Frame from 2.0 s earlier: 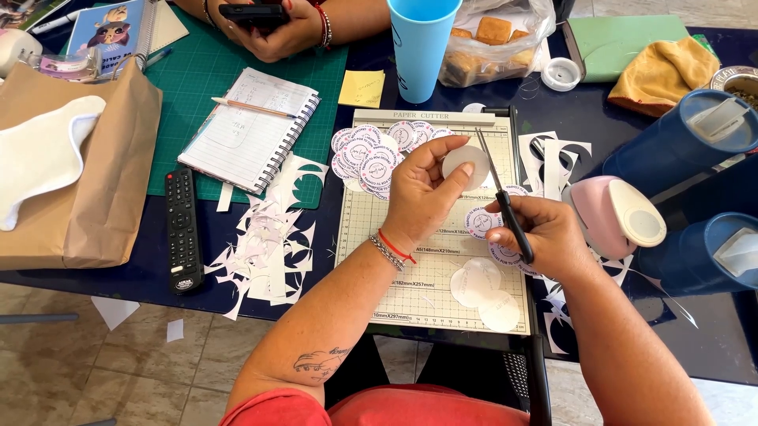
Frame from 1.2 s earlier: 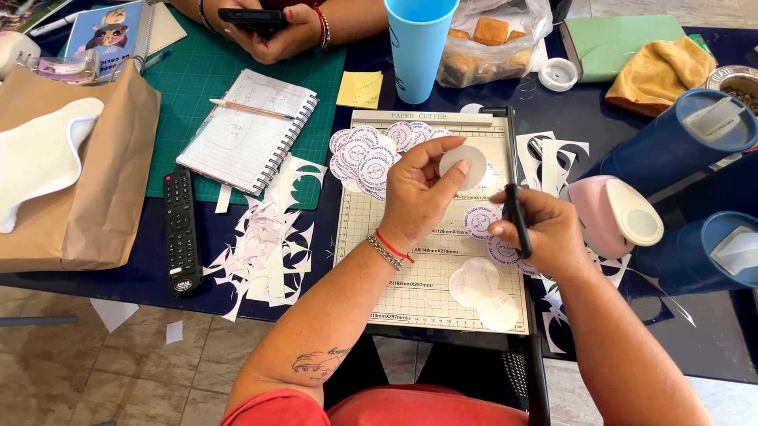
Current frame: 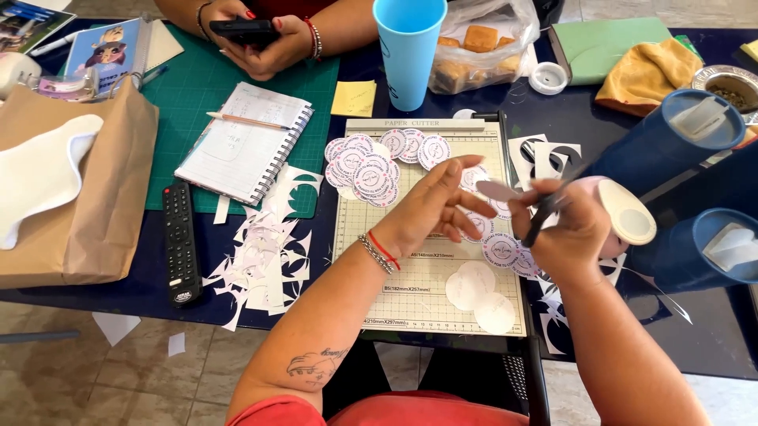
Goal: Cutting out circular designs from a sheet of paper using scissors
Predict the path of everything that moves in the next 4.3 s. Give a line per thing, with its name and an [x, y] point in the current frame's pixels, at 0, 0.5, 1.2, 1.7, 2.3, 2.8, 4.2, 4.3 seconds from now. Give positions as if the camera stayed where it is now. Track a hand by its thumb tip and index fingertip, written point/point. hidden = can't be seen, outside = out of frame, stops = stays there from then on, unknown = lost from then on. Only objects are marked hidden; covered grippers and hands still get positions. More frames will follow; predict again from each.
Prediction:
black-handled scissors: [554, 201] [561, 182] [529, 187] [505, 217] [584, 195] [574, 184] [567, 178] [579, 170]
round printed paper label: [497, 191] [481, 183] [413, 165] [374, 181] stops
round printed paper label: [478, 227] [478, 227] [478, 227] [478, 227] [478, 227] [473, 230] [502, 199] [511, 196]
left hand: [455, 162]/[479, 163] [474, 192]/[464, 158] [407, 158]/[410, 140] [470, 193]/[454, 129] [456, 192]/[468, 206] [477, 241]/[474, 216] [495, 229]/[492, 228] [482, 242]/[493, 232]
right hand: [502, 204]/[531, 185] [512, 199]/[544, 165] [518, 219]/[496, 190] [538, 243]/[473, 235] [639, 232]/[540, 211] [615, 221]/[528, 197] [521, 201]/[536, 176] [531, 196]/[546, 173]

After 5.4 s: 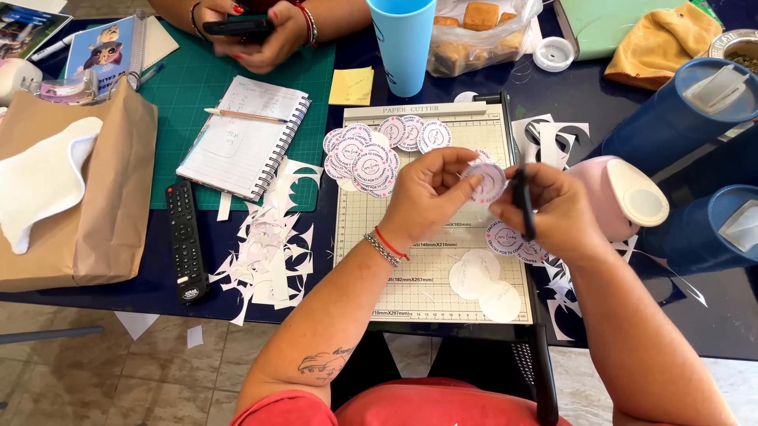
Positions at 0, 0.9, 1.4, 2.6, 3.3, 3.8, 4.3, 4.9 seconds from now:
black-handled scissors: [521, 181] [516, 182] [510, 184] [507, 182] [505, 182] [503, 183] stops
round printed paper label: [483, 182] [479, 167] [481, 170] [476, 168] [476, 168] [473, 167] [469, 168] [465, 167]
left hand: [480, 179]/[478, 154] [477, 175]/[475, 162] [480, 176]/[479, 164] [474, 175]/[476, 163] [476, 173]/[475, 161] [473, 174]/[474, 160] [468, 175]/[472, 161] [462, 174]/[470, 161]
right hand: [487, 215]/[500, 177] [494, 223]/[496, 186] [496, 224]/[497, 196] [493, 225]/[496, 191] [493, 225]/[496, 193] [491, 226]/[494, 197] stops

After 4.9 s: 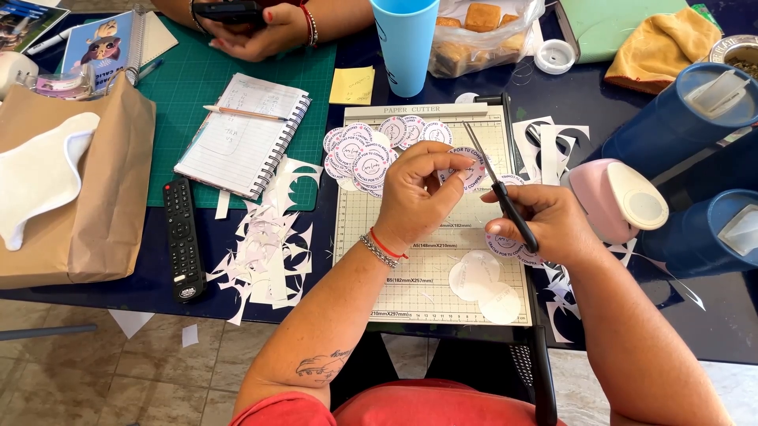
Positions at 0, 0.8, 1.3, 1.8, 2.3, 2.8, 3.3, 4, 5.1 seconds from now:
black-handled scissors: [497, 187] [508, 178] [513, 176] [509, 183] [509, 182] [508, 182] [505, 182] stops
round printed paper label: [464, 168] [467, 167] [484, 168] [480, 166] [481, 169] [479, 168] [477, 168] [472, 166] [467, 163]
left hand: [461, 175]/[469, 162] [466, 172]/[458, 129] [494, 188]/[488, 164] [479, 173]/[472, 138] [479, 173]/[472, 141] [479, 173]/[473, 142] [472, 172]/[468, 141] [470, 169]/[463, 139] [464, 164]/[457, 142]

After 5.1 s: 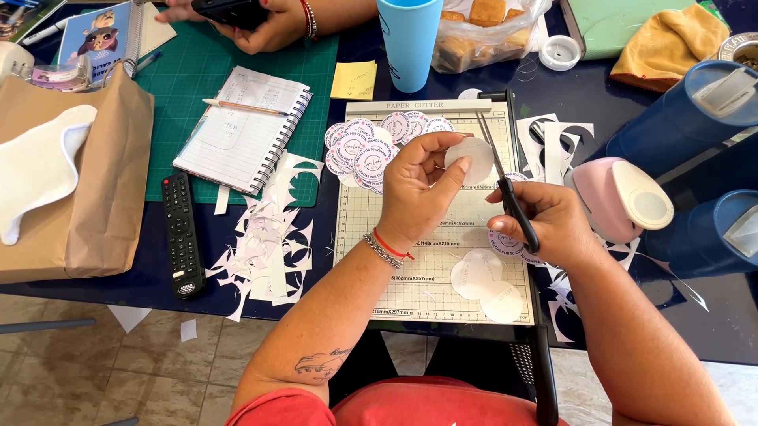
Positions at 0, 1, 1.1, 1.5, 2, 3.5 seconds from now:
black-handled scissors: [503, 182] [506, 179] [513, 176] [515, 174] [513, 177] [641, 191]
round printed paper label: [469, 161] [467, 150] [473, 142] [448, 136] [456, 141] hidden
left hand: [466, 162]/[460, 140] [463, 171]/[461, 131] [468, 179]/[462, 123] [448, 141]/[466, 150] [457, 148]/[468, 155] [485, 307]/[489, 271]
right hand: [490, 226]/[496, 200] [487, 220]/[497, 195] [489, 215]/[499, 190] [491, 211]/[500, 185] [488, 219]/[495, 187] [582, 210]/[608, 184]

